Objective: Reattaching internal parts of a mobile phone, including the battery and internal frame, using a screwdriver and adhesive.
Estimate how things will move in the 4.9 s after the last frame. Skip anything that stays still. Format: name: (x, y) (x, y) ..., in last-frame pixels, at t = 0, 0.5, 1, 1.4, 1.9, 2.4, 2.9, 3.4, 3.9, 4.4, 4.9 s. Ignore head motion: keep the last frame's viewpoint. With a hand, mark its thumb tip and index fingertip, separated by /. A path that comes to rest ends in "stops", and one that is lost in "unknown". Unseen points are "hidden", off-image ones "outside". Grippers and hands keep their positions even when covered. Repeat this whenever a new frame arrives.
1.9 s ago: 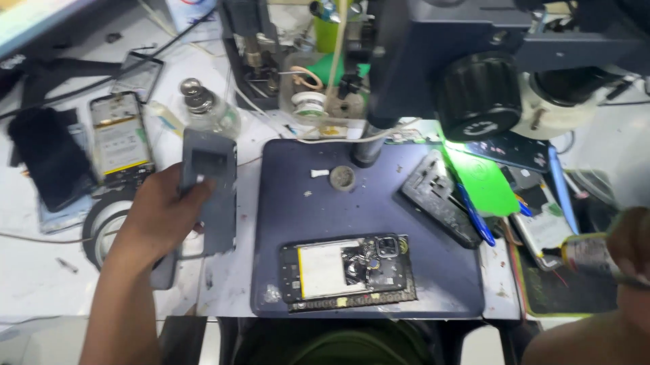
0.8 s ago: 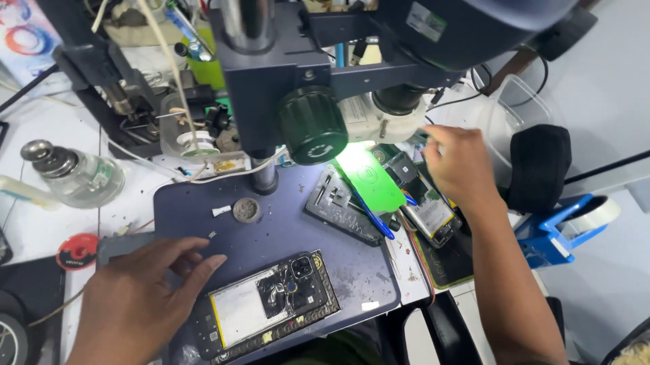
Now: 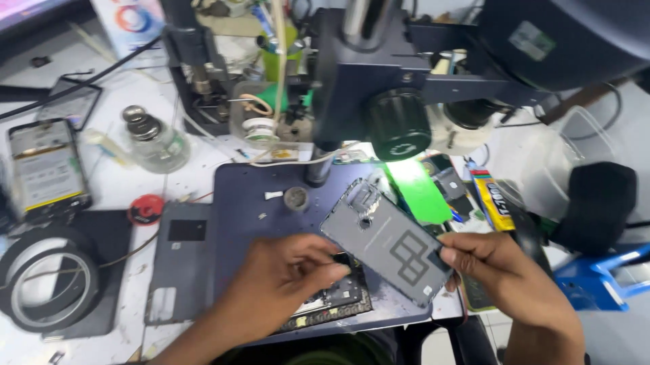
phone back cover with antenna pattern and fingerprint hole: (386, 241) (326, 224) (343, 273) (322, 257) (320, 254) (319, 250) (323, 248) (326, 252) (325, 257) (330, 265) (335, 272)
adhesive tube: (492, 199) (498, 200) (456, 221) (349, 273) (322, 294) (313, 290) (309, 299) (318, 294) (332, 280) (343, 268) (366, 263)
left hand: (342, 268)/(337, 262) (310, 220)/(300, 240) (336, 259)/(320, 236) (321, 234)/(337, 241) (309, 216)/(334, 242) (309, 214)/(340, 231) (311, 215)/(334, 236) (315, 219)/(334, 233) (318, 221)/(333, 240) (322, 225)/(346, 240) (329, 230)/(356, 247)
right hand: (442, 256)/(424, 265) (476, 184)/(498, 182) unknown

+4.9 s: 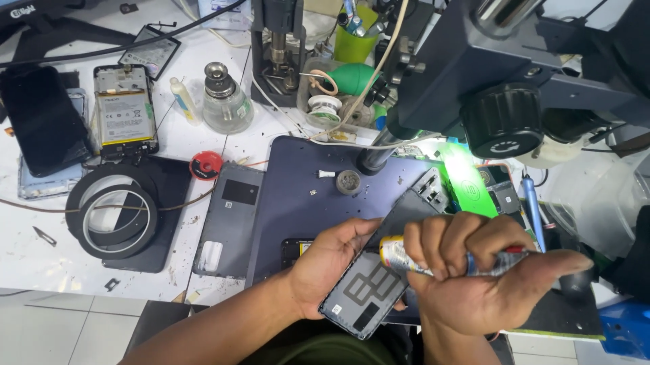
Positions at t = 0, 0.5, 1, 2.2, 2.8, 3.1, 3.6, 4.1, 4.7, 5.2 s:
phone back cover with antenna pattern and fingerprint hole: (382, 264) (383, 268) (385, 273) (389, 285) (394, 287) (396, 290) (397, 293) (399, 293) (399, 295) (395, 290)
adhesive tube: (465, 260) (480, 263) (493, 263) (542, 268) (579, 254) (580, 257) (591, 255) (596, 259) (601, 262) (607, 270)
left hand: (383, 222)/(408, 243) (384, 227)/(412, 246) (384, 233)/(417, 250) (390, 242)/(430, 271) (395, 247)/(436, 275) (395, 247)/(437, 276) (396, 250)/(437, 284) (397, 253)/(438, 281) (399, 253)/(440, 281) (395, 248)/(438, 271)
right hand: (555, 268)/(475, 273) (576, 272)/(490, 276) (596, 272)/(500, 276) outside/(543, 277) outside/(583, 270) outside/(578, 270) outside/(589, 273) outside/(599, 271) outside/(606, 274) outside/(614, 282)

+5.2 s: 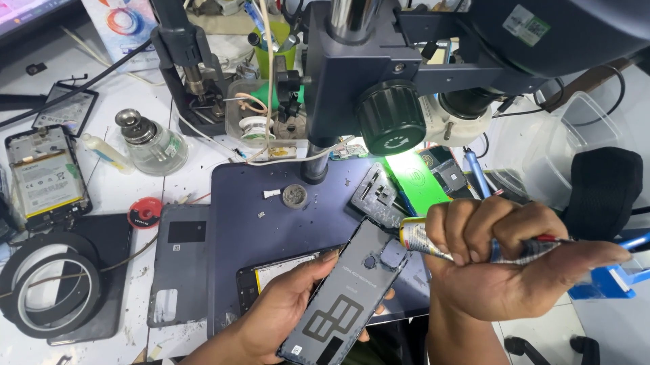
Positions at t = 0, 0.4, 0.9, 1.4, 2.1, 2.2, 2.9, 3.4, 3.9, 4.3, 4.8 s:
phone back cover with antenna pattern and fingerprint hole: (343, 296) (342, 295) (340, 295) (335, 290) (333, 292) (330, 289) (327, 284) (324, 281) (324, 279) (321, 277) (319, 275)
adhesive tube: (485, 244) (489, 245) (486, 245) (494, 248) (494, 249) (498, 251) (496, 249) (485, 250) (466, 266) (455, 270) (442, 278)
left hand: (334, 255)/(384, 267) (333, 255)/(382, 261) (327, 253)/(378, 259) (321, 249)/(371, 248) (317, 251)/(368, 246) (315, 249)/(365, 242) (312, 245)/(363, 240) (307, 243)/(360, 240) (304, 242)/(356, 235) (304, 240)/(355, 233) (302, 239)/(349, 232)
right hand: (593, 256)/(504, 251) (598, 263)/(505, 253) (598, 262)/(505, 252) (615, 266)/(512, 255) (625, 270)/(513, 258) (625, 270)/(513, 258) (616, 269)/(510, 259) (595, 262)/(499, 259) (572, 270)/(478, 272) (555, 276)/(467, 277) (533, 283)/(456, 286)

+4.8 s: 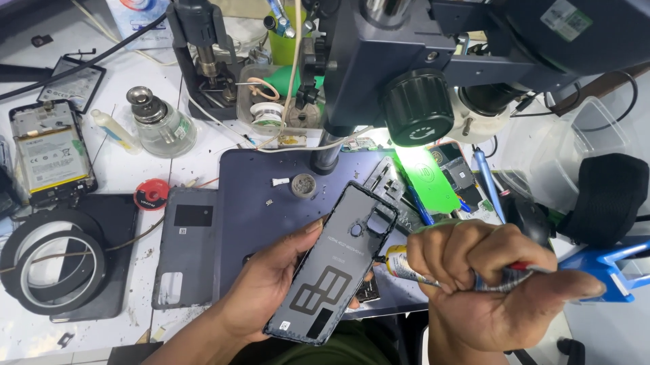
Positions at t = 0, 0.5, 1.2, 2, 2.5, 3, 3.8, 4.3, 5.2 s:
phone back cover with antenna pattern and fingerprint hole: (330, 266) (331, 258) (331, 254) (329, 246) (330, 238) (332, 240) (340, 243) (336, 237) (326, 228)
adhesive tube: (467, 273) (442, 285) (409, 299) (396, 316) (372, 326) (356, 327) (316, 324) (331, 320) (385, 308)
left hand: (315, 228)/(361, 224) (314, 228)/(357, 219) (310, 216)/(361, 225) (303, 208)/(348, 221) (297, 205)/(339, 207) (303, 204)/(347, 219) (312, 209)/(347, 221) (307, 203)/(346, 219) (294, 201)/(327, 197)
right hand: (575, 280)/(478, 282) (542, 285)/(462, 297) (500, 315)/(439, 302) (466, 324)/(426, 327) (425, 323)/(397, 336) (403, 323)/(382, 339) (355, 325)/(355, 332) (365, 313)/(360, 330) (441, 304)/(397, 315)

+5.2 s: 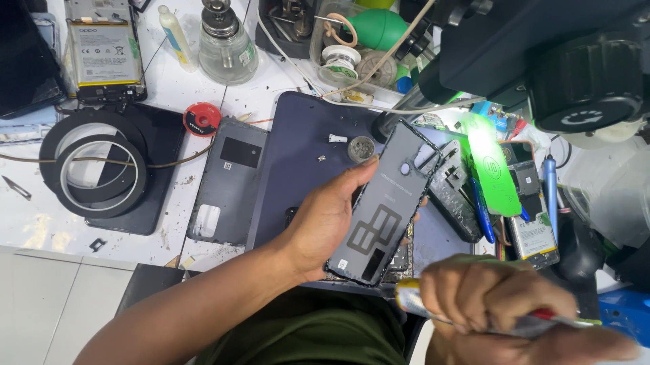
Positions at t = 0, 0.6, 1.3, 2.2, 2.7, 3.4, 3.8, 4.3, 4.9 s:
phone back cover with antenna pattern and fingerprint hole: (384, 205) (269, 201) (372, 251) stops
adhesive tube: (487, 314) (522, 236) (415, 162) (369, 203) (380, 206) (377, 210) stops
small white tube cap: (337, 139) (337, 139) hidden (446, 182) (428, 201) stops
left hand: (369, 168)/(402, 172) (268, 162)/(271, 142) (373, 209)/(379, 164) (413, 214)/(404, 190) (418, 218)/(420, 190) (412, 222)/(400, 196) (415, 218)/(412, 193) stops
right hand: (592, 336)/(491, 324) (486, 222)/(480, 239) (450, 163)/(437, 144) (450, 189)/(441, 171) (443, 205)/(429, 194) (438, 207)/(424, 195) stops

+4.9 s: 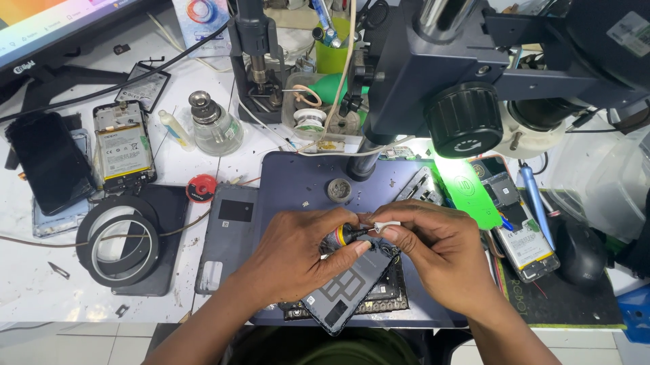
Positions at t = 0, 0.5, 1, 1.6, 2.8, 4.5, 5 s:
small white tube cap: (387, 226) (389, 235) (389, 234) (407, 233) (396, 239) hidden hidden
left hand: (363, 244)/(364, 224) (363, 252)/(345, 236) (357, 258)/(343, 243) (356, 262)/(366, 243) (369, 258)/(375, 236) (247, 184)/(238, 165) (253, 190)/(245, 175)
right hand: (383, 228)/(372, 223) (393, 241)/(381, 228) (395, 238)/(381, 221) (400, 240)/(400, 217) (388, 249)/(390, 234) unknown

